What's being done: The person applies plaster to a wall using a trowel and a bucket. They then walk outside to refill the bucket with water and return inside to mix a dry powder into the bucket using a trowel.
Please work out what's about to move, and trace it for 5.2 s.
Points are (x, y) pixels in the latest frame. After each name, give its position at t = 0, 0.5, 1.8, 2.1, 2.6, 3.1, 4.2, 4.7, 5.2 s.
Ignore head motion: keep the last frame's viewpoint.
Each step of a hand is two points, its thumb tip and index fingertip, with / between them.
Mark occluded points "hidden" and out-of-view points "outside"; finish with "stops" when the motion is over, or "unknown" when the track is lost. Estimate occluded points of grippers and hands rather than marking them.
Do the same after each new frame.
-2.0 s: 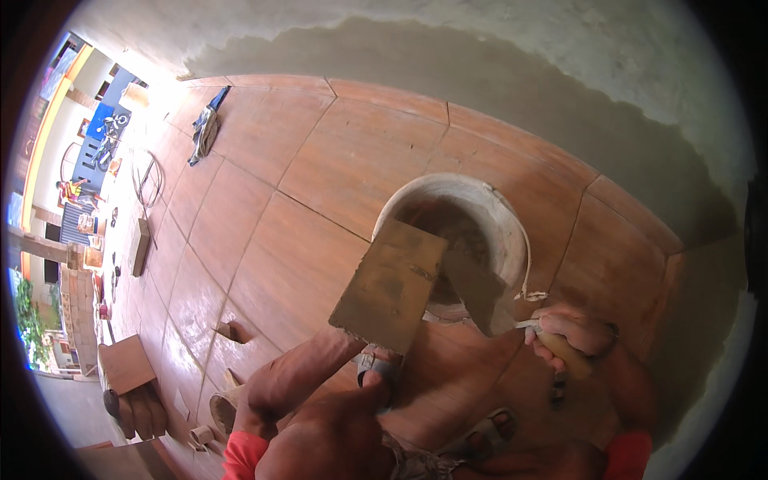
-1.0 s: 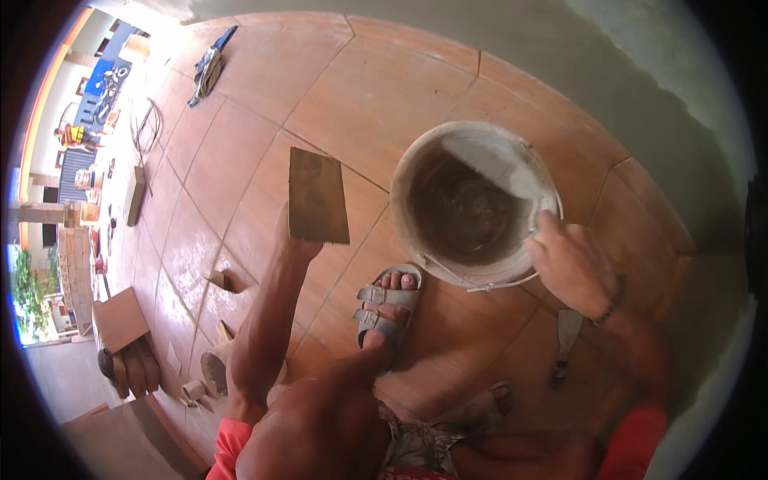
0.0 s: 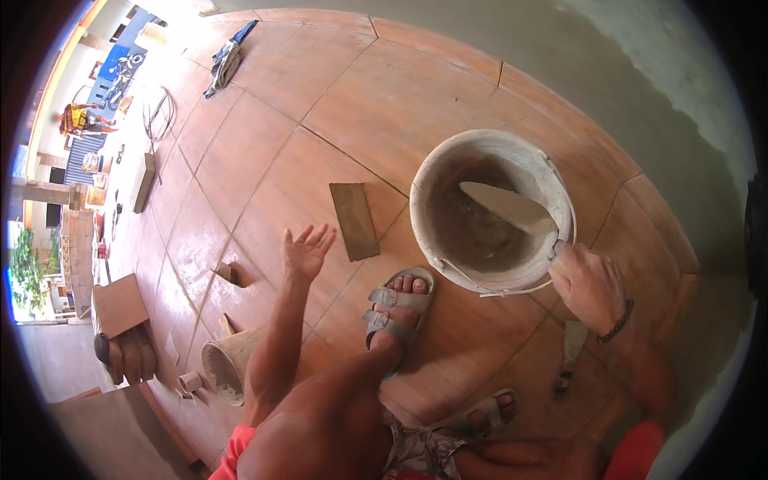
mortar-stained bucket: (492, 214) (492, 214) (492, 214) (492, 214) (492, 214) (492, 214) (462, 181) (251, 140) (227, 234)
pointed trowel with wooden handle: (520, 214) (526, 213) (542, 250) (555, 250) (619, 238) (630, 182) (631, 173) (425, 200) (429, 211)
left hand: (291, 226)/(312, 224) (379, 247)/(383, 245) (416, 284)/(414, 277) (427, 302)/(426, 297) (477, 226)/(488, 217) (437, 216)/(419, 179) (418, 235)/(425, 223) (240, 202)/(247, 198) (225, 325)/(237, 309)
right hand: (560, 270)/(561, 251) (556, 277)/(563, 256) (533, 310)/(541, 289) (540, 310)/(550, 287) (574, 290)/(578, 280) (638, 241)/(636, 236) (628, 235)/(632, 218) (481, 226)/(477, 217) (601, 405)/(601, 396)

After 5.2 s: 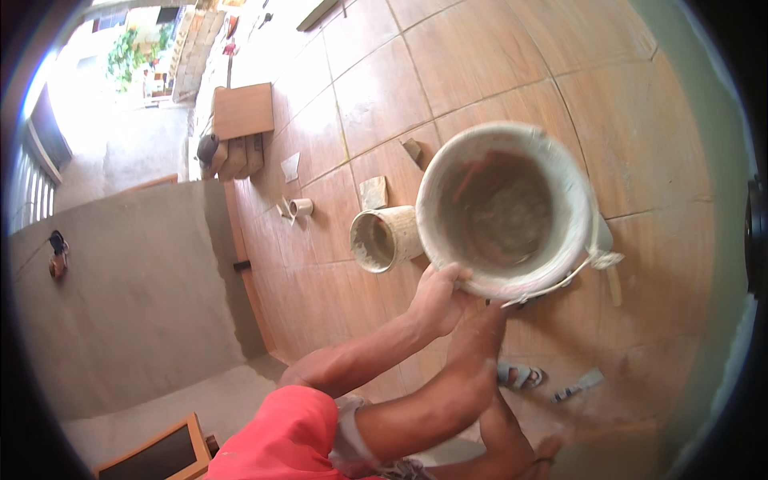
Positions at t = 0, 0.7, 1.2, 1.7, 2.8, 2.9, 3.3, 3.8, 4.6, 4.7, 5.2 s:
mortar-stained bucket: (505, 211) (272, 373) (303, 380) (305, 340) (248, 72) (238, 47) outside outside outside outside outside
left hand: (466, 273)/(470, 254) (287, 402)/(292, 392) (313, 406)/(323, 403) (312, 376)/(327, 374) (250, 86)/(260, 91) (239, 63)/(247, 69) (253, 3)/(259, 5) outside outside outside outside
right hand: (559, 430)/(564, 425) outside outside/(626, 477) (710, 384)/(689, 313) unknown

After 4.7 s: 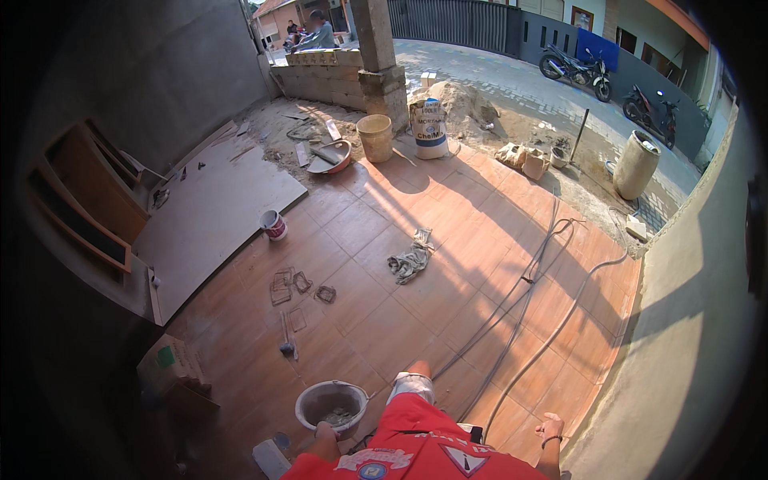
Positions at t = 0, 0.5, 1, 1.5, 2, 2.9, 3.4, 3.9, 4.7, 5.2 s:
mortar-stained bucket: (331, 408) (376, 289) (435, 207) (476, 198) (525, 147) (581, 154) (578, 144) (579, 160) (578, 143) (602, 139)
left hand: (325, 423)/(329, 425) (366, 307)/(365, 311) (427, 220)/(426, 224) (475, 206)/(470, 209) (520, 152)/(518, 155) (583, 160)/(583, 162) (578, 148)/(577, 149) (579, 161)/(580, 163) (578, 145)/(578, 147) (605, 144)/(605, 146)
right hand: (548, 423)/(546, 416) (530, 383)/(524, 380) (576, 298)/(574, 294) (587, 270)/(584, 269) (609, 233)/(607, 233) (654, 221)/(652, 221) (646, 209)/(644, 209) (656, 194)/(655, 193) (638, 187)/(638, 188) (642, 199)/(640, 201)

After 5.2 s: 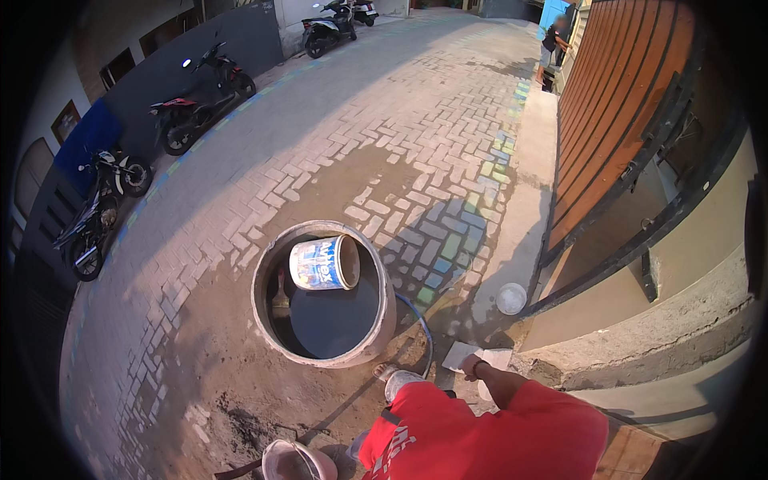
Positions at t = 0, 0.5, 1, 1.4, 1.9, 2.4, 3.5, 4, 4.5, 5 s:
mortar-stained bucket: (296, 462) (290, 440) (287, 453) (284, 456) (287, 460) (280, 444) (282, 386) (291, 359) (291, 351) (296, 348)
blue and white paint pail: (324, 263) (324, 263) (324, 263) (314, 270) (315, 274) (320, 283) (283, 260) (247, 267) (237, 269) (237, 268)
left hand: (312, 458)/(318, 458) (304, 436)/(308, 436) (310, 473)/(312, 473) outside outside (310, 474)/(300, 473) (307, 427)/(291, 421) (309, 400)/(294, 395) (309, 390)/(294, 385) (313, 388)/(296, 383)
right hand: (456, 368)/(455, 371) (430, 310)/(420, 309) (401, 261)/(391, 256) (333, 247)/(312, 248) (333, 262)/(311, 264) (340, 288)/(315, 278) (309, 242)/(289, 219) (278, 244)/(246, 217) (280, 249)/(245, 227) (280, 247)/(245, 228)

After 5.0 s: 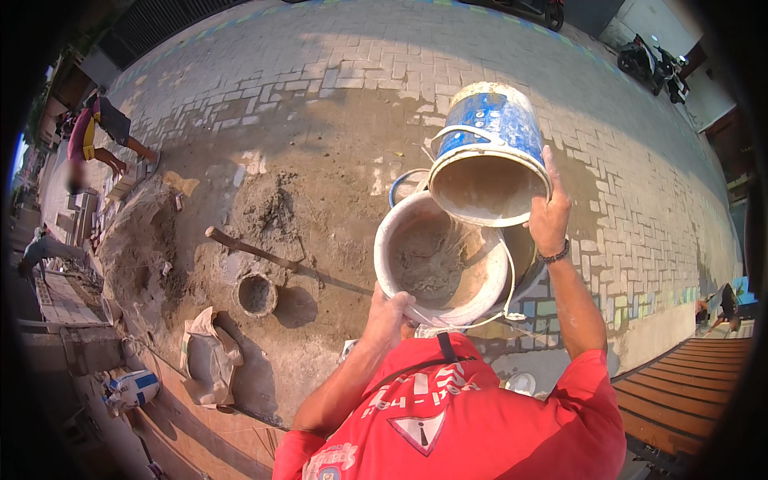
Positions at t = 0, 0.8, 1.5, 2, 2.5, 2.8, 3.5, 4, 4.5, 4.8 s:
mortar-stained bucket: (439, 259) (439, 256) (436, 256) (436, 256) (420, 260) (352, 275) (263, 412) (305, 471) outside outside
blue and white paint pail: (488, 156) (488, 155) (490, 150) (492, 149) (533, 184) (505, 223) (476, 248) hidden hidden hidden
left hand: (409, 300)/(399, 275) (408, 297)/(399, 271) (407, 295)/(397, 270) (407, 295)/(398, 269) (388, 305)/(386, 288) (337, 329)/(334, 314) (291, 435)/(288, 428) (333, 479)/(334, 476) outside outside
right hand: (544, 199)/(545, 153) (544, 200)/(544, 155) (544, 193)/(546, 155) (545, 191)/(548, 154) (563, 214)/(566, 191) (542, 227)/(538, 194) (483, 208)/(487, 197) (303, 327)/(307, 325) (235, 334)/(242, 331) (187, 366)/(190, 370)

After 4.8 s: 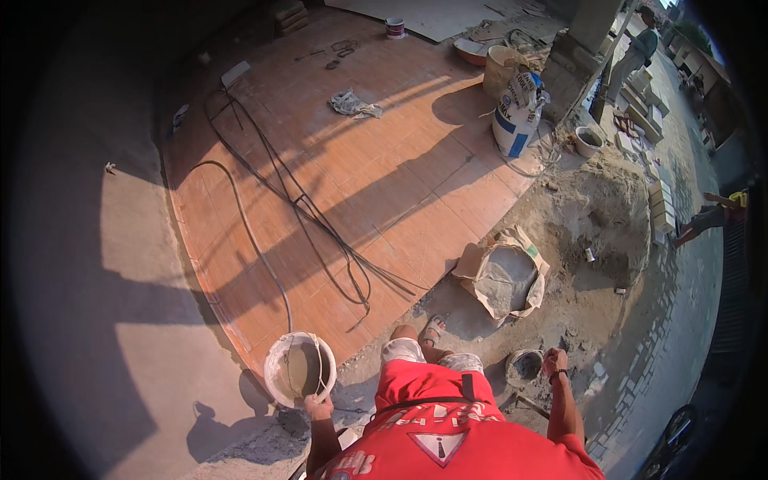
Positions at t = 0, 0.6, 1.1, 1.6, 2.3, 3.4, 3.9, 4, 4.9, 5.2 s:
mortar-stained bucket: (300, 370) (284, 294) (261, 208) (270, 166) (286, 102) (303, 51) (308, 40) (308, 39) (316, 21) (313, 10)
left hand: (308, 394)/(311, 392) (302, 322)/(295, 325) (264, 231)/(268, 227) (276, 177)/(279, 180) (295, 109)/(291, 112) (311, 56)/(308, 56) (320, 42)/(318, 41) (320, 41)/(316, 40) (321, 20)/(321, 22) (320, 9)/(319, 10)
right hand: (547, 356)/(543, 359) (486, 208)/(492, 215) (478, 199)/(475, 197) (464, 144)/(462, 145) (427, 55)/(425, 58) (428, 16)/(428, 18) (417, 23)/(417, 26) (415, 17)/(415, 20) outside outside

